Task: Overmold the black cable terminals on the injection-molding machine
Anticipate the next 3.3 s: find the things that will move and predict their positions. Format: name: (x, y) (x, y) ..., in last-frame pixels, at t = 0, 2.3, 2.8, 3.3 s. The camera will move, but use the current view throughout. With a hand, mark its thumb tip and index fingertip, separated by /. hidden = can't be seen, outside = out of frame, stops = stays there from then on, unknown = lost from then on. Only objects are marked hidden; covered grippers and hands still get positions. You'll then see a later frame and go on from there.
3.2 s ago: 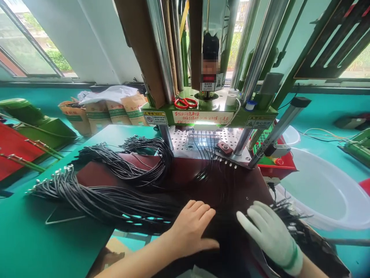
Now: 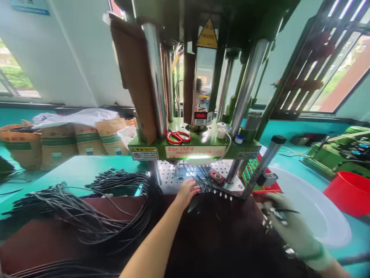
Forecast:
bunch of black cables: (201, 185) (186, 229) (59, 183) hidden
long metal fixture bar: hidden (189, 168) (184, 187) (181, 194)
long metal fixture bar: (227, 192) hidden hidden (210, 184)
bunch of black cables: (223, 212) hidden hidden (211, 203)
left hand: (197, 181)/(194, 180) (195, 230)/(195, 249) (67, 166)/(75, 175) unknown
right hand: (271, 208)/(266, 196) (208, 162)/(205, 169) (198, 194)/(198, 193) (224, 194)/(222, 194)

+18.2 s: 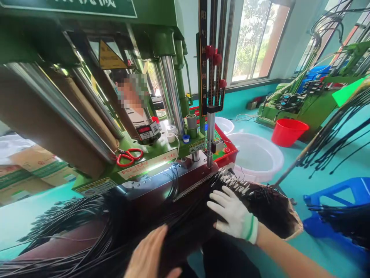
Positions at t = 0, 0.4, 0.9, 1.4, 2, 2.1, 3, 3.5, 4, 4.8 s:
bunch of black cables with metal terminals: hidden hidden hidden (196, 189) (200, 185) (200, 185) (203, 188) (210, 189) (219, 208) (215, 205)
left hand: (177, 259)/(168, 225) (188, 215)/(182, 207) (187, 197)/(188, 197) (187, 201)/(187, 205) (188, 203)/(190, 201) (188, 203)/(190, 199) (190, 207)/(193, 199) (193, 209)/(197, 206) (218, 235)/(222, 232) (218, 200)/(223, 208)
right hand: (218, 223)/(210, 206) (221, 202)/(217, 195) (228, 200)/(221, 194) (214, 184)/(207, 174) (224, 172)/(226, 168) (227, 170)/(229, 166) (216, 175)/(216, 172) (229, 172)/(223, 163) (214, 200)/(202, 210) (206, 180)/(195, 180)

